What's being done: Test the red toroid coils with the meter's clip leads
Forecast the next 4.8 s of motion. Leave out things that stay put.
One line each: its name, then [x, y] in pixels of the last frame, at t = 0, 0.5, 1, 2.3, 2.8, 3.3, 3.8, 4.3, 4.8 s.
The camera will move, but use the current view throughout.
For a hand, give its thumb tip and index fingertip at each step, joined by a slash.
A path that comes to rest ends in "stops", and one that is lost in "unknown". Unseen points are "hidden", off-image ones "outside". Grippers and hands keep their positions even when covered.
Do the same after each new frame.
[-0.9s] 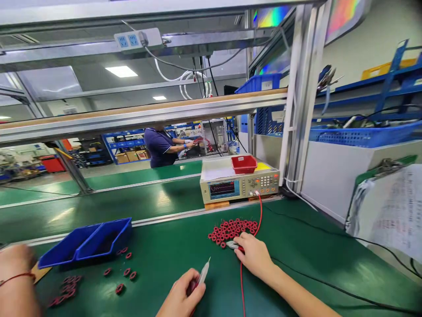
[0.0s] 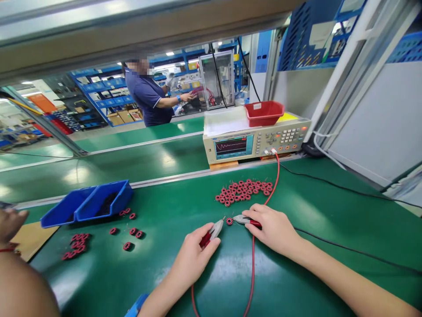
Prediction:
test clip with black cable: [247, 220] [246, 223] [250, 210] [246, 221] [252, 216] [252, 218] [252, 218] [256, 224] [255, 226]
red toroid coil: [229, 221] [229, 221] [229, 221] [234, 229] [231, 227] stops
left hand: [219, 240]/[220, 229] [220, 239]/[222, 228] [220, 239]/[222, 229] [224, 245]/[226, 235] [222, 242]/[223, 234] stops
right hand: [249, 222]/[242, 218] [249, 225]/[242, 221] [252, 214]/[245, 209] [249, 222]/[241, 218] [255, 216]/[249, 218] [256, 218]/[250, 220] [256, 217]/[249, 219] [259, 223]/[251, 226] [259, 226]/[251, 229]

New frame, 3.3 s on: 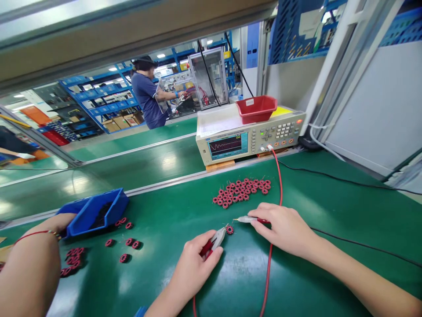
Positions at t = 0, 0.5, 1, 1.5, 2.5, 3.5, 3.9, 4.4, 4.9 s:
test clip with red cable: [215, 241] [216, 239] [215, 240] [215, 240] [189, 217] [186, 213] [187, 213] [183, 213] [183, 215]
test clip with black cable: [251, 219] [252, 220] [256, 226] [255, 229] [293, 220] [293, 220] [293, 220] [293, 220] [287, 217]
red toroid coil: [230, 230] [230, 230] [230, 230] [230, 230] [314, 162] stops
left hand: [221, 248]/[223, 238] [221, 247]/[222, 237] [221, 248]/[222, 237] [220, 248]/[222, 237] [196, 220]/[195, 214] [191, 218]/[193, 218] [191, 218]/[193, 216] [188, 216]/[193, 219] [198, 215]/[196, 202]
right hand: [255, 220]/[249, 221] [255, 219]/[249, 221] [259, 225]/[250, 228] [258, 228]/[251, 232] [257, 224]/[254, 228] [312, 161]/[314, 160] [281, 164]/[281, 160] [260, 236]/[258, 242] [290, 222]/[282, 226]

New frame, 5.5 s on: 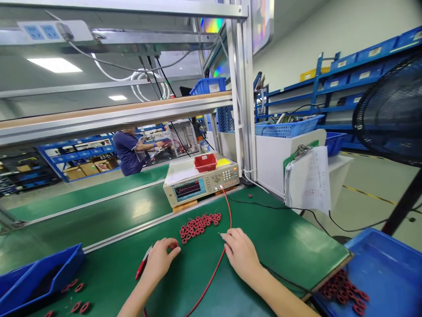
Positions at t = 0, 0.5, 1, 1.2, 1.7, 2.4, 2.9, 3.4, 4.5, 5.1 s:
left hand: [180, 249]/[181, 249] [192, 278]/[190, 251] [191, 281]/[184, 246] [191, 281]/[185, 247] [192, 280]/[184, 247] [192, 282]/[185, 247] [192, 283]/[186, 247] [189, 279]/[183, 245] [187, 277]/[181, 245] [190, 272]/[178, 243]
right hand: [228, 243]/[220, 241] [201, 275]/[196, 269] [188, 279]/[190, 272] [187, 278]/[189, 275] [186, 266]/[188, 271] [193, 269]/[193, 273] [193, 256]/[193, 263] [188, 273]/[184, 272] [190, 258]/[190, 264] [188, 266]/[187, 269]

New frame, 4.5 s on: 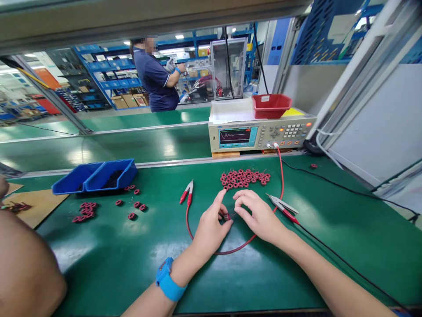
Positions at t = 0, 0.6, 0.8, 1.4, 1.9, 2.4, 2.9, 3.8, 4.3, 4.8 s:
red toroid coil: [228, 217] [228, 215] [229, 213] [231, 217] [236, 221] [232, 220] stops
left hand: [229, 220]/[227, 191] [235, 218]/[224, 188] [235, 218]/[220, 189] [237, 222]/[228, 192] [238, 227]/[236, 199] [219, 215]/[223, 192] [219, 212]/[222, 194] [227, 206]/[224, 197] [223, 203]/[221, 197] [223, 203]/[223, 197]
right hand: [238, 207]/[238, 213] [234, 212]/[233, 215] [236, 210]/[236, 215] [236, 209]/[236, 214] [248, 194]/[246, 196] [229, 161]/[230, 159] [227, 165]/[229, 163] [227, 193]/[226, 199] [232, 188]/[228, 192] [227, 193]/[227, 198]

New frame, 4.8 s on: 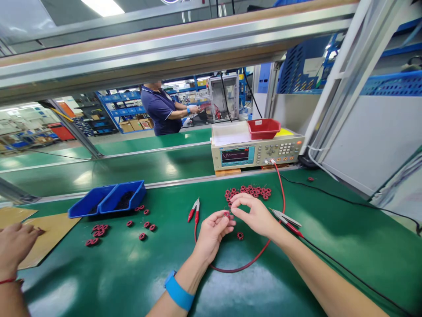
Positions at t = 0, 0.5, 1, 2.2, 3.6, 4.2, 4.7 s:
red toroid coil: [231, 217] [231, 218] [225, 214] [225, 215] [222, 215] [225, 217] [221, 213]
left hand: [230, 218]/[229, 212] [231, 218]/[230, 214] [228, 217]/[224, 210] [225, 216]/[226, 214] [221, 211]/[224, 214] [226, 215]/[226, 218] [219, 209]/[226, 215]
right hand: [233, 209]/[233, 213] [233, 208]/[233, 212] [233, 209]/[231, 214] [230, 211]/[228, 215] [237, 209]/[228, 205] [230, 211]/[230, 217] [235, 199]/[234, 205]

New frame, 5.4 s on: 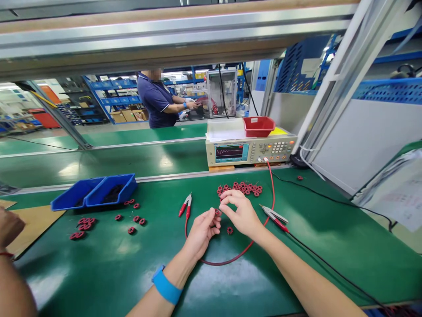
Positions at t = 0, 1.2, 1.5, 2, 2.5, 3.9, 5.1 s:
test clip with red cable: [187, 204] [187, 204] [187, 204] [187, 204] [187, 204] [210, 223] [213, 230]
red toroid coil: [229, 231] [229, 231] [229, 231] [229, 231] [226, 225] [224, 220] [224, 220]
red toroid coil: [217, 213] [215, 212] [211, 210] [227, 203] [239, 216] stops
left hand: [217, 208]/[221, 214] [214, 206]/[222, 214] [211, 204]/[220, 210] [215, 209]/[222, 211] [227, 229]/[226, 213] [211, 225]/[209, 229] [217, 235]/[216, 228]
right hand: [221, 206]/[221, 211] [221, 204]/[220, 209] [223, 204]/[219, 200] [227, 210]/[225, 206] [240, 219]/[238, 216] [273, 219]/[273, 220] [274, 221]/[272, 221]

